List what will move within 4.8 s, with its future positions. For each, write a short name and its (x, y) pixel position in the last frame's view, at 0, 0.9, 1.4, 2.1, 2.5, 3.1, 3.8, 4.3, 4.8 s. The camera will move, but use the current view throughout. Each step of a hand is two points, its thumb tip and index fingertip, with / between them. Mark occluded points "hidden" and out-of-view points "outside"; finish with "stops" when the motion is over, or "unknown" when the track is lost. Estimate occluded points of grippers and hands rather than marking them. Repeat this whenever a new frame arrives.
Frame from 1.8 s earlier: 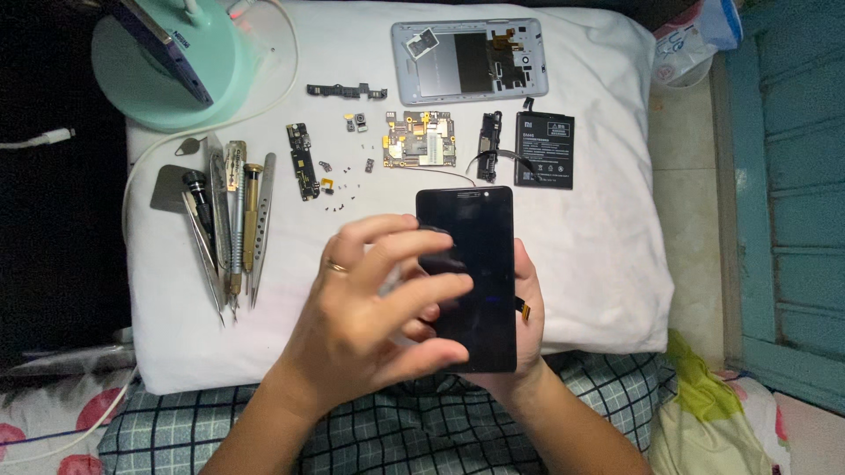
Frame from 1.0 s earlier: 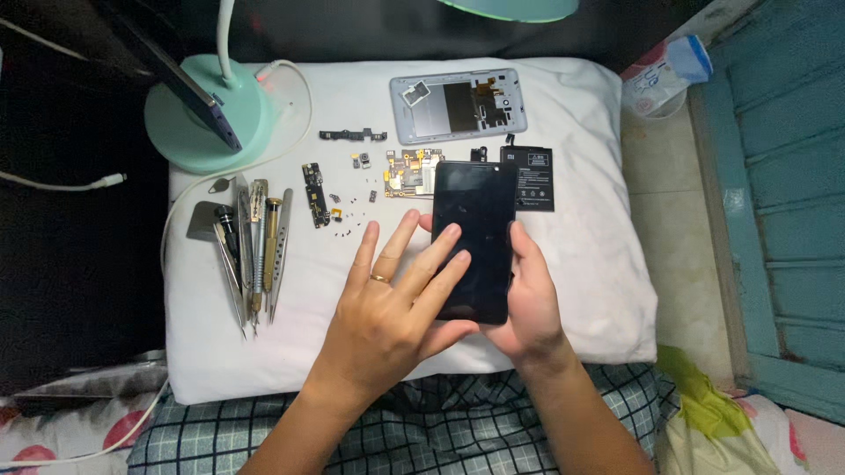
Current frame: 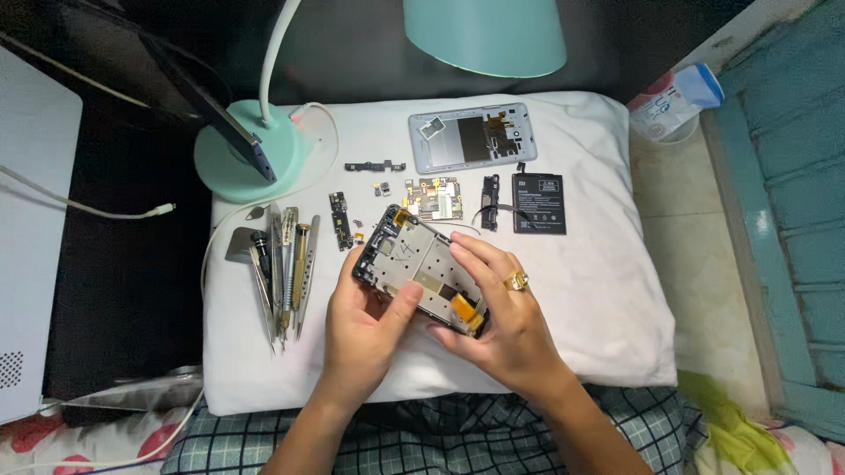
phone screen and frame assembly: (422, 272) (449, 295) (453, 297) (455, 296) (452, 298) (452, 298) (450, 297) (456, 298) (462, 300)
left hand: (416, 291)/(396, 254) (442, 340)/(420, 264) (440, 345)/(426, 271) (442, 344)/(427, 273) (433, 344)/(421, 265) (434, 344)/(421, 262) (421, 343)/(420, 262) (427, 345)/(428, 268) (434, 352)/(432, 271)
right hand: (429, 330)/(455, 255) (464, 323)/(470, 312) (492, 316)/(489, 315) (519, 286)/(503, 301) (515, 284)/(506, 294) (525, 270)/(518, 265) (525, 453)/(516, 423) unknown

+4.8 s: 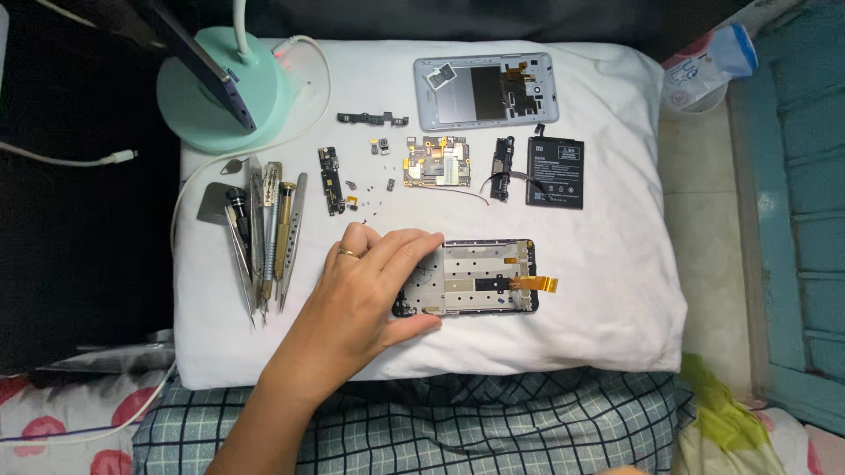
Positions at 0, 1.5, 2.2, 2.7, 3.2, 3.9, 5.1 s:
phone motherboard: (437, 162) (453, 163) (406, 209) (376, 230) (401, 252) (428, 245) (412, 259)
left hand: (433, 332)/(436, 245) (452, 190)/(441, 147) (396, 206)/(379, 167) (371, 231)/(372, 193) (401, 254)/(401, 214) (365, 223)/(384, 210) (409, 311)/(408, 231)

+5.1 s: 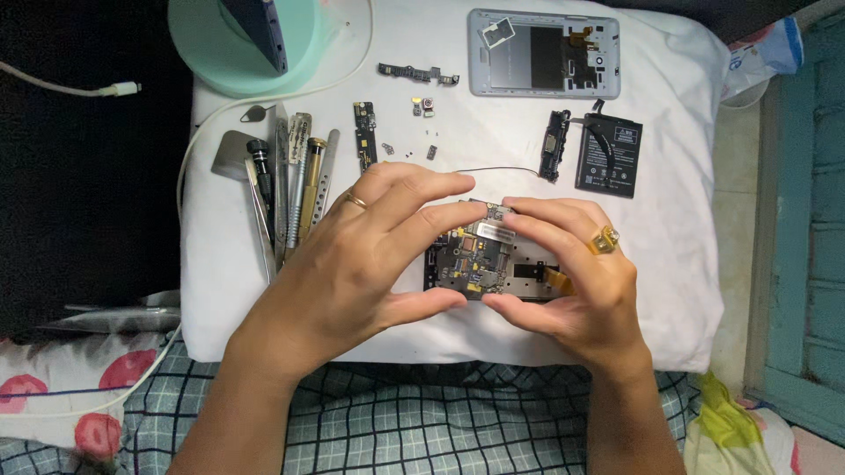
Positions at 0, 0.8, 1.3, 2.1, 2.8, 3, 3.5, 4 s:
phone motherboard: (474, 249) (453, 259) (460, 240) (458, 254) stops
left hand: (460, 306)/(476, 217) (444, 238)/(453, 234) (443, 223)/(450, 213) (446, 232)/(454, 222) (448, 234)/(457, 225) (449, 235)/(458, 227) (455, 235)/(461, 227) (470, 275)/(464, 222)
right hand: (479, 297)/(509, 225) (463, 308)/(481, 238) (495, 305)/(505, 230) (495, 305)/(501, 236) (495, 303)/(502, 235) (494, 303)/(500, 235) (494, 305)/(500, 235) (493, 303)/(501, 243)

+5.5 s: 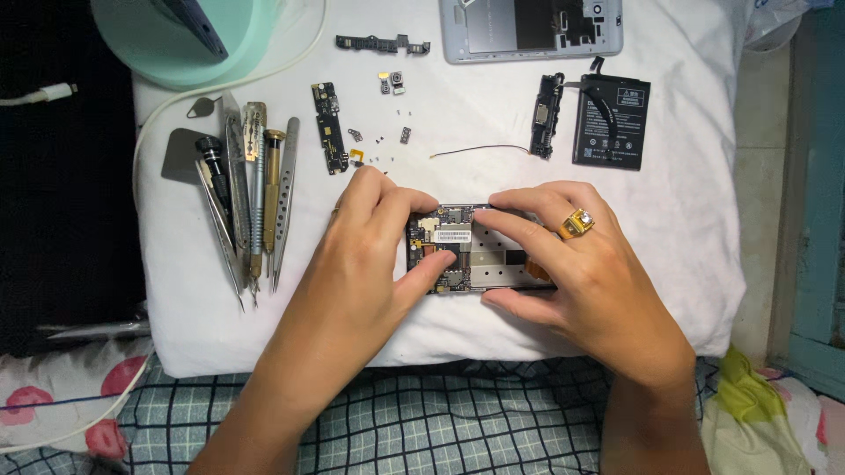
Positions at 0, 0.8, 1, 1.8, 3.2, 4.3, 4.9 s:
phone motherboard: (440, 248) (363, 244) (367, 245) (410, 262) (437, 249) (441, 245) (443, 245)
left hand: (447, 263)/(433, 218) (378, 276)/(371, 220) (366, 300)/(373, 224) (400, 313)/(413, 245) (421, 302)/(436, 216) (427, 296)/(444, 209) (430, 302)/(445, 214)
right hand: (482, 300)/(483, 221) (431, 323)/(438, 224) (428, 314)/(437, 224) (429, 309)/(437, 208) (461, 303)/(485, 257) (495, 340)/(459, 301) (509, 306)/(511, 276)

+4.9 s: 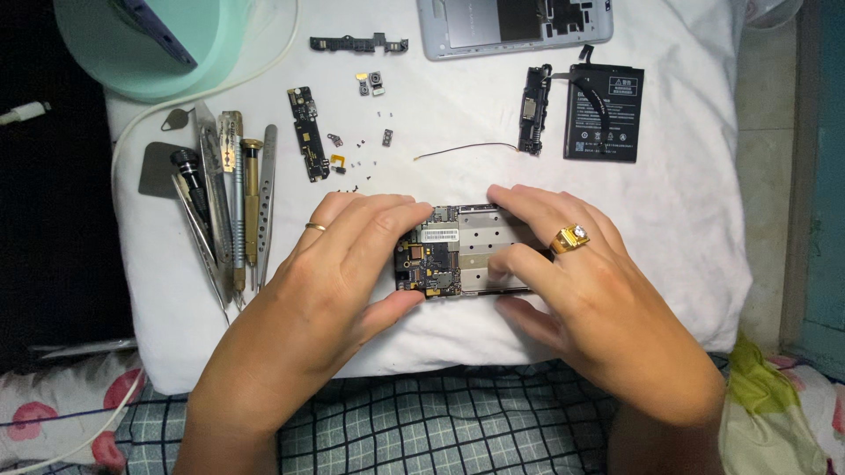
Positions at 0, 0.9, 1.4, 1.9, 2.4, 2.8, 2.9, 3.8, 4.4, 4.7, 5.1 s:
phone screen and frame assembly: (483, 251) (484, 252) (483, 252) (481, 246) (484, 235) stops
phone motherboard: (429, 252) (429, 251) (422, 257) (427, 247) (429, 236) stops
left hand: (419, 310)/(428, 220) (417, 298)/(427, 250) (408, 299)/(408, 238) (414, 286)/(407, 227) (418, 276)/(412, 221) (417, 274)/(413, 221) (415, 274)/(414, 219) (418, 272)/(414, 219) (415, 275)/(424, 242) (420, 279)/(429, 264) (427, 276)/(426, 262)
right hand: (502, 310)/(502, 281) (502, 300)/(461, 258) (503, 308)/(480, 260) (494, 292)/(515, 268) (496, 285)/(494, 256) (495, 287)/(490, 259) (497, 288)/(478, 255) (483, 330)/(460, 294) (489, 327)/(444, 294) (482, 327)/(446, 297) (477, 327)/(446, 297)

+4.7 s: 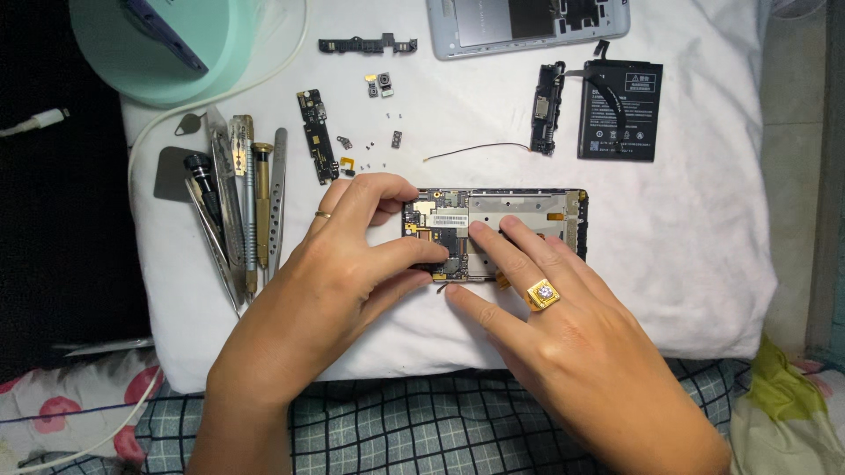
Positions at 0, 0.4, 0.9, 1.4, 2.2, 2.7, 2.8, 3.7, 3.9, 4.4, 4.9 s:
phone screen and frame assembly: (494, 236) (494, 235) (489, 234) (493, 244) (515, 299) (521, 283) (519, 282) stops
phone motherboard: (436, 236) (436, 235) (435, 234) (446, 233) (506, 254) (524, 237) (522, 237) stops
left hand: (429, 281)/(438, 266) (436, 278)/(435, 263) (427, 273)/(429, 262) (417, 254)/(420, 216) (478, 305)/(486, 223) (466, 267)/(464, 259) (467, 266)/(464, 259) (461, 261)/(459, 257) (460, 259)/(448, 249) (457, 259)/(461, 249) (462, 263)/(461, 260)
right hand: (492, 330)/(455, 299) (487, 329)/(455, 299) (482, 292)/(471, 256) (482, 283)/(484, 241) (500, 279)/(495, 225) (505, 258)/(524, 223) (503, 258)/(523, 227) (495, 258)/(521, 231) stops

